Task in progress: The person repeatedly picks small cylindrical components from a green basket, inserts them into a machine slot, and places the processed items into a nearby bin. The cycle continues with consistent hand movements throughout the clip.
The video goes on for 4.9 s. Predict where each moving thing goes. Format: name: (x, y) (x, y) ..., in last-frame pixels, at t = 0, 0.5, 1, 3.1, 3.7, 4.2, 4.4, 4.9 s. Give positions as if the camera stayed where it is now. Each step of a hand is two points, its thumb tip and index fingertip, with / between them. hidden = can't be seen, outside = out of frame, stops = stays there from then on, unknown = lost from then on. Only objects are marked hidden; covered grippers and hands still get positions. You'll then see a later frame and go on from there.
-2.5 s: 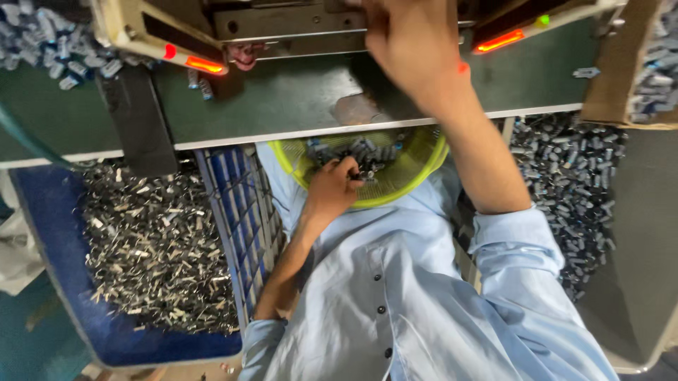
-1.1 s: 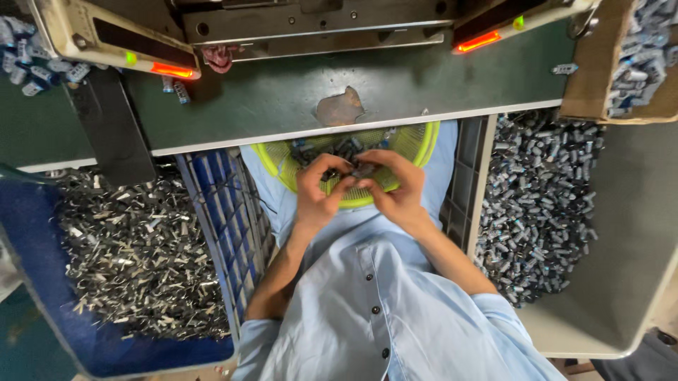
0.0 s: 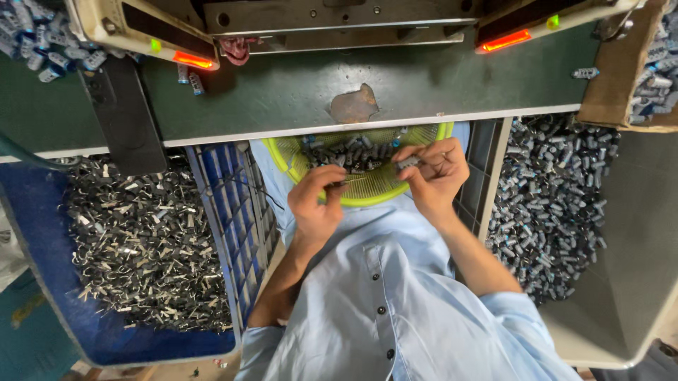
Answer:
small grey-blue cylindrical component: hidden hidden hidden hidden (374, 175) (377, 179) (373, 182) (402, 117)
left hand: (342, 180)/(339, 176) (338, 194)/(344, 198) (351, 187)/(350, 192) (362, 164)/(364, 152) (365, 173)/(362, 175) (369, 180)/(361, 173) (364, 184)/(358, 180) (334, 176)/(335, 177)

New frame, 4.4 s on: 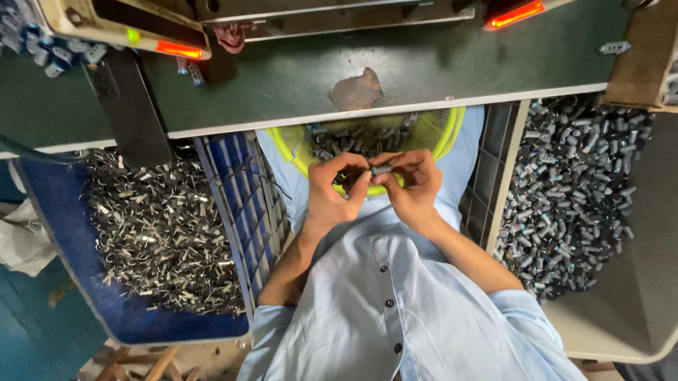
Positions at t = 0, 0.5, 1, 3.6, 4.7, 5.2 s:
small grey-blue cylindrical component: (381, 169) (409, 100) hidden hidden hidden hidden
small grey-blue cylindrical component: hidden hidden hidden hidden (360, 162) (376, 164)
left hand: (371, 172)/(365, 168) (340, 164)/(342, 165) (326, 181)/(341, 188) (352, 154)/(354, 131) (363, 165)/(353, 151) (354, 175)/(355, 165)
right hand: (381, 172)/(398, 160) (402, 90)/(437, 87) outside outside (374, 176)/(362, 160) (380, 164)/(391, 156)

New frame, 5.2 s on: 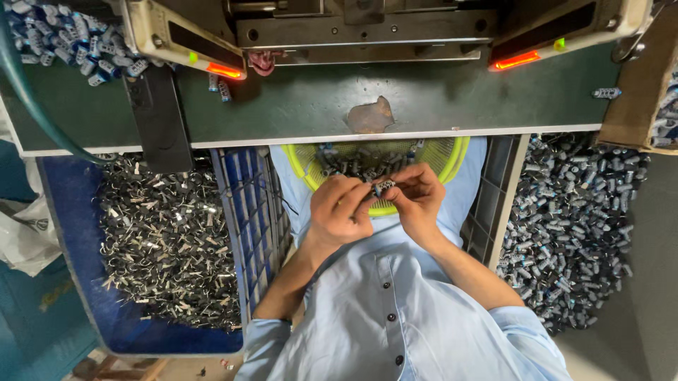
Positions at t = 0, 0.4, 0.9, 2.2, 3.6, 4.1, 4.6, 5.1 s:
small grey-blue cylindrical component: (383, 187) (376, 185) (429, 132) (383, 188) (397, 110) hidden hidden hidden
small grey-blue cylindrical component: hidden hidden hidden (318, 149) (310, 141) (335, 166) (356, 187) (391, 173)
left hand: (362, 196)/(364, 186) (359, 203)/(366, 192) (346, 214)/(353, 205) (368, 203)/(348, 183) (345, 180)/(322, 156) (340, 192)/(337, 185) (354, 189)/(348, 181) (283, 279)/(284, 263)
right hand: (387, 188)/(398, 181) (380, 184)/(392, 177) (430, 127)/(437, 116) (386, 180)/(380, 169) (402, 106)/(421, 96) (415, 47)/(409, 57) (378, 185)/(371, 176) (387, 174)/(402, 161)

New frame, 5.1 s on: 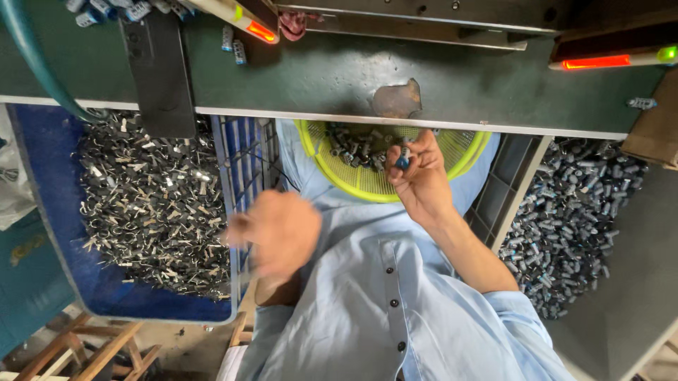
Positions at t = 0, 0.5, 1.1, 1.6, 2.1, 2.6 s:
small grey-blue cylindrical component: (403, 158) (386, 184) (410, 170) outside hidden hidden
left hand: (293, 264)/(297, 248) (363, 180)/(370, 180) (366, 194)/(358, 192) (345, 153)/(347, 143) (341, 153)/(345, 148) (345, 163)/(349, 152)
right hand: (399, 159)/(415, 147) (400, 176)/(408, 175) (405, 173)/(415, 158) outside (402, 182)/(406, 173) (370, 164)/(365, 144)

